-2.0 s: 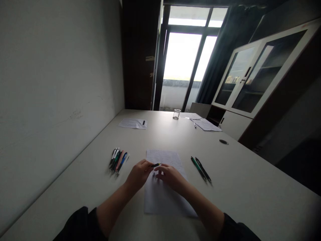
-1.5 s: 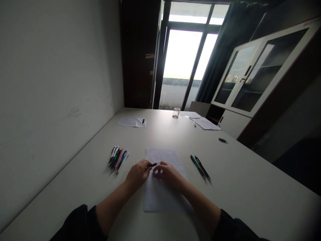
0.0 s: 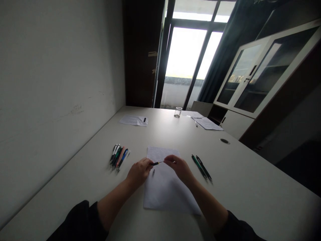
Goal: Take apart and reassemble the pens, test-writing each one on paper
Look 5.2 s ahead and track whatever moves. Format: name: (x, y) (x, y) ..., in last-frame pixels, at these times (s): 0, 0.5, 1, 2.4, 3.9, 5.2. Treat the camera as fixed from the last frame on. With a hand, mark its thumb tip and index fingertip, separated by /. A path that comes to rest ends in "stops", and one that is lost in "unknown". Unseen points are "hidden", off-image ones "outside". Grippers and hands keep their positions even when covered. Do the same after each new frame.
small conical pen tip: (153, 173) (153, 173) (153, 173) (163, 163) (162, 166) (161, 166)
right hand: (165, 161)/(165, 161) (162, 163)/(163, 164) (162, 165)/(161, 162) (163, 163)/(162, 162) (161, 166)/(161, 165) (161, 167)/(162, 170)

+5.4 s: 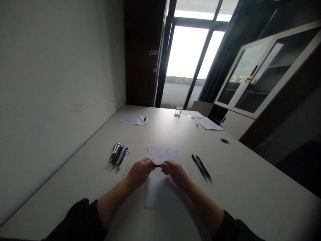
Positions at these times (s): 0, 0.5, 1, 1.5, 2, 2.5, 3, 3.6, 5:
yellow pen with black grip: (153, 166) (153, 166) (154, 166) (153, 166) (154, 167) (154, 166) (155, 167) (155, 167) (169, 161)
left hand: (153, 168)/(157, 167) (153, 168)/(157, 167) (153, 168)/(157, 167) (153, 168)/(157, 167) (154, 169)/(159, 168) (154, 168)/(158, 167) (155, 169)/(159, 168) (155, 170)/(159, 168) (153, 162)/(153, 161)
right hand: (163, 164)/(162, 170) (163, 164)/(163, 172) (162, 165)/(162, 170) (162, 166)/(161, 168) (162, 167)/(164, 174) (162, 167)/(162, 169) (163, 167)/(164, 174) (161, 168)/(160, 169) (169, 162)/(175, 146)

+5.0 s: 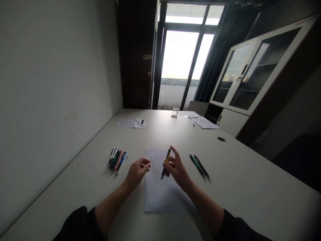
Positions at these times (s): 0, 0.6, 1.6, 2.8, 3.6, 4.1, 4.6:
yellow pen with black grip: (167, 163) (167, 162) (178, 156) (180, 160) stops
left hand: (150, 165)/(151, 164) (149, 164)/(150, 165) (149, 171)/(151, 166) (154, 179)/(157, 171) stops
right hand: (166, 164)/(171, 147) (167, 160)/(172, 148) (174, 155)/(176, 150) (171, 161)/(175, 166) stops

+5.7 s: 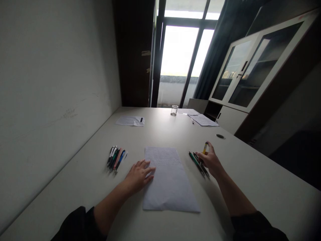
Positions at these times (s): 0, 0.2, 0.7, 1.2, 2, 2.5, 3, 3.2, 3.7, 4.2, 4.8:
yellow pen with black grip: (203, 156) (207, 155) (204, 156) (201, 162) stops
white pen with black grip: (110, 157) (110, 157) (110, 157) (110, 157) (110, 157) (110, 155) (108, 154) (110, 151) (121, 149) (137, 154) (150, 157)
small conical pen tip: hidden hidden hidden hidden hidden hidden hidden hidden hidden (145, 166) (158, 169)
left hand: (154, 176)/(156, 168) (154, 176)/(155, 168) (154, 176)/(156, 168) (154, 176)/(156, 168) (134, 155)/(136, 154) (111, 153)/(109, 155) (111, 155)/(107, 157) (111, 151)/(108, 151) (123, 149)/(116, 137) (138, 156)/(130, 140) (150, 158)/(143, 144)

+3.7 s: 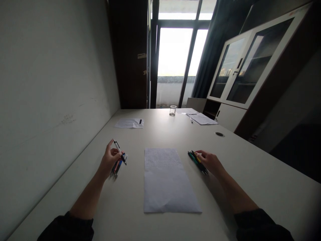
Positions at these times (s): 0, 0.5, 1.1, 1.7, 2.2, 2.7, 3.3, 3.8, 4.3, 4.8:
white pen with black grip: (120, 152) (136, 157) (148, 159) (149, 160) (152, 164) (152, 167) stops
small conical pen tip: hidden (144, 169) (157, 171) (158, 171) (163, 167) stops
left hand: (122, 152)/(114, 140) (137, 158)/(129, 143) (149, 160)/(141, 146) (151, 162)/(143, 148) (151, 164)/(151, 162) (153, 169)/(155, 167) (152, 169)/(153, 172) stops
right hand: (196, 153)/(195, 155) (180, 157)/(178, 157) (161, 171)/(156, 172) (156, 172)/(158, 180) (163, 166)/(164, 174) (164, 167)/(165, 174) (167, 169)/(164, 172) (163, 167)/(162, 169) (163, 167)/(163, 168) (162, 168)/(162, 164)

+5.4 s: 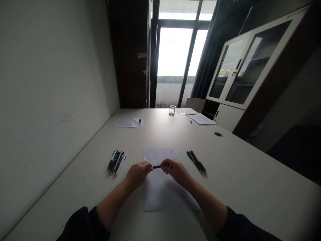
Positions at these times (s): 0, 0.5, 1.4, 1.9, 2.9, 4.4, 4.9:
white pen with black grip: (151, 167) (151, 167) (148, 163) (139, 157) (145, 162) (147, 163) (142, 160)
small conical pen tip: (162, 166) (162, 165) (165, 160) (152, 169) (150, 174) stops
left hand: (151, 168)/(152, 170) (151, 168)/(153, 167) (146, 166)/(156, 159) (139, 160)/(146, 151) (144, 165)/(152, 158) (147, 166)/(154, 160) (143, 162)/(148, 156)
right hand: (162, 167)/(162, 168) (162, 167)/(162, 166) (165, 161)/(164, 161) (154, 169)/(152, 171) (161, 158)/(160, 156) (162, 158)/(161, 160) (161, 163)/(160, 164)

